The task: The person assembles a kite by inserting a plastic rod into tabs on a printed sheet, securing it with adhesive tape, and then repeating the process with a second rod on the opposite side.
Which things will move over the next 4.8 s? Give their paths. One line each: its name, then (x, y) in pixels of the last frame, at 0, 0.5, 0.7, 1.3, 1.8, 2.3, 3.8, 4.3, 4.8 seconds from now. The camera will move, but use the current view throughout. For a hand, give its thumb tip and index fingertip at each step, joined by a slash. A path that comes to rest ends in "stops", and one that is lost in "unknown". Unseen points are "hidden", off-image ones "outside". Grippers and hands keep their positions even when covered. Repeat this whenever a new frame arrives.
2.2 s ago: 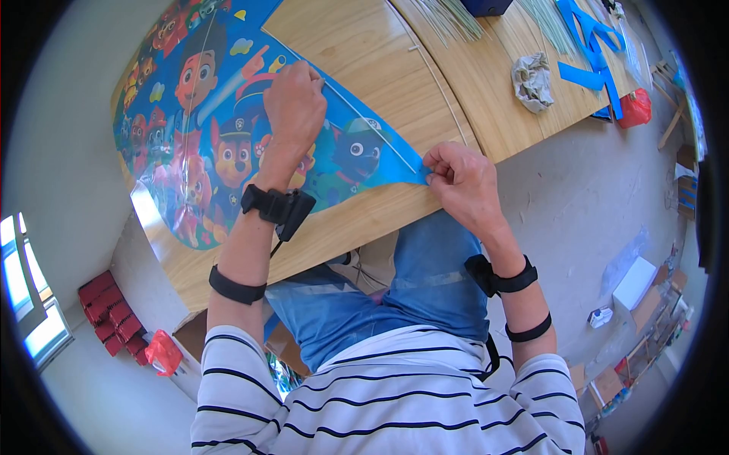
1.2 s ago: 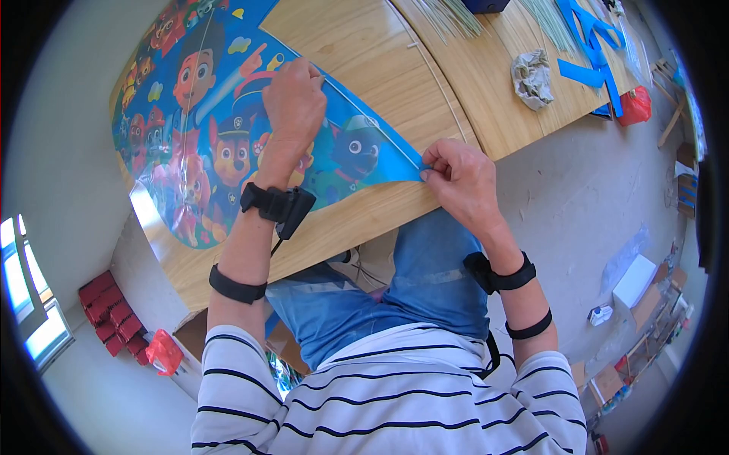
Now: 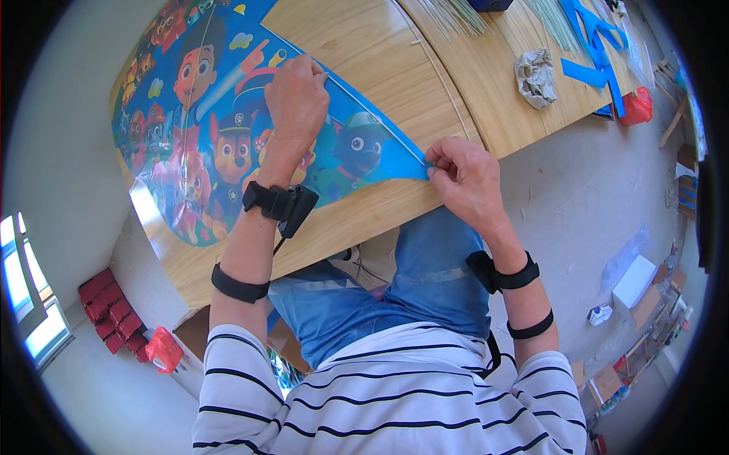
left hand: (321, 73)/(313, 75) (321, 73)/(313, 75) (321, 73)/(313, 75) (319, 73)/(312, 74) (318, 76)/(312, 76) (320, 74)/(317, 67) (317, 83)/(315, 81) (326, 100)/(313, 76) (330, 106)/(314, 75)

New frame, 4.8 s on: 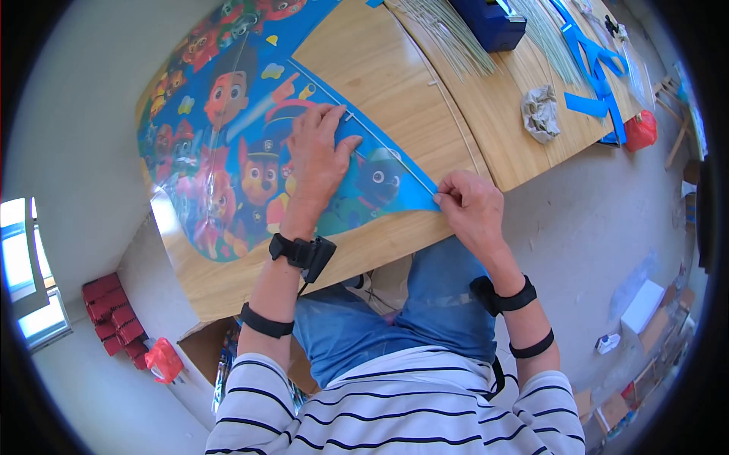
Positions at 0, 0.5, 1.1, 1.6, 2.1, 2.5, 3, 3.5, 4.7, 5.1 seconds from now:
right hand: (445, 196)/(449, 195) (445, 195)/(450, 194) (453, 200)/(460, 199) stops

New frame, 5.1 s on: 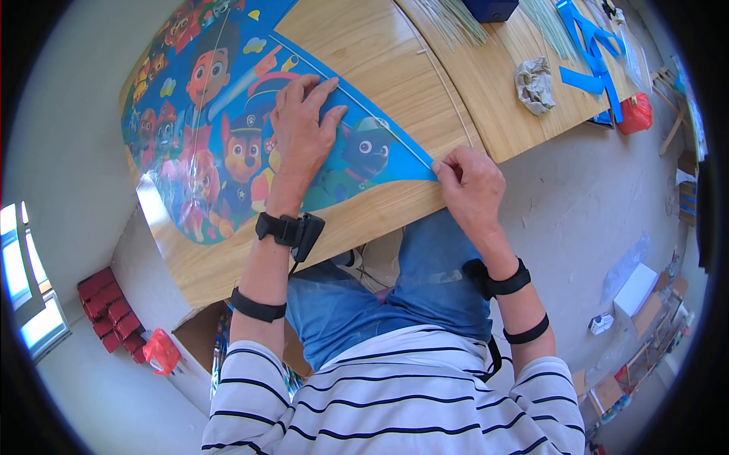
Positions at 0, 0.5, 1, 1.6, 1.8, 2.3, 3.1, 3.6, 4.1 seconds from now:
left hand: (340, 111)/(334, 82) (340, 110)/(331, 83) (337, 108)/(328, 83) (357, 101)/(361, 95) (383, 130)/(389, 126) (386, 127)/(389, 125) stops

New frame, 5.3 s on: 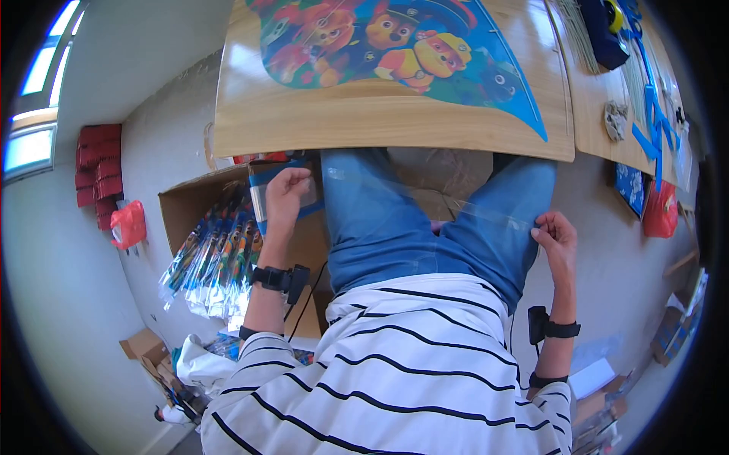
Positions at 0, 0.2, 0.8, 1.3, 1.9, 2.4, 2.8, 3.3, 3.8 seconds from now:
strip of clear adhesive tape: (427, 198) (423, 197) (426, 195) (429, 195) (431, 196) (436, 198) (445, 194) (466, 193) (479, 188)
left hand: (306, 182)/(307, 173) (323, 176)/(322, 165) (329, 175)/(326, 168) (328, 171)/(327, 165) (325, 170)/(324, 164) (318, 168)/(315, 156) (300, 151)/(299, 134) (322, 143)/(325, 102) (565, 132)/(546, 88)

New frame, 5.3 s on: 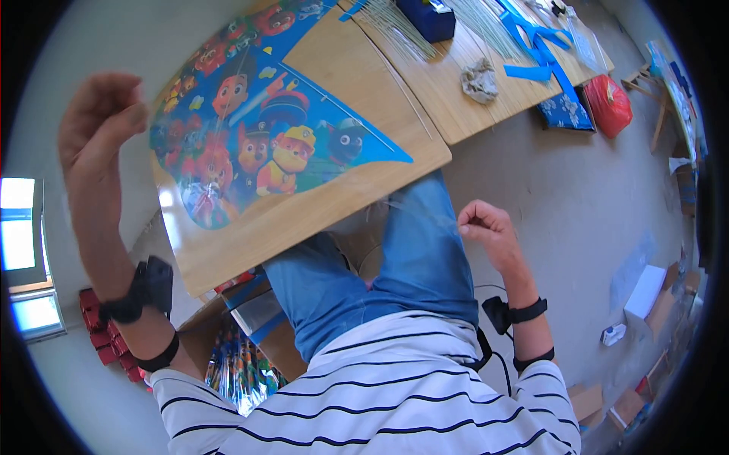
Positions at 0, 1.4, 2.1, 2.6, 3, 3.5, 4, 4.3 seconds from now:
strip of clear adhesive tape: (319, 182) (326, 104) (324, 106) (322, 96) stops
left hand: (132, 114)/(138, 88) (265, 55)/(266, 48) (252, 52)/(256, 45) (245, 46)/(248, 39) (240, 45)/(245, 38) (245, 44)/(249, 36) (252, 42)/(254, 35) (252, 44)/(253, 37)
right hand: (462, 231)/(464, 226) (406, 157)/(405, 143) (404, 151)/(403, 145) (407, 152)/(406, 149) (404, 154)/(401, 149) (405, 149)/(404, 146) stops

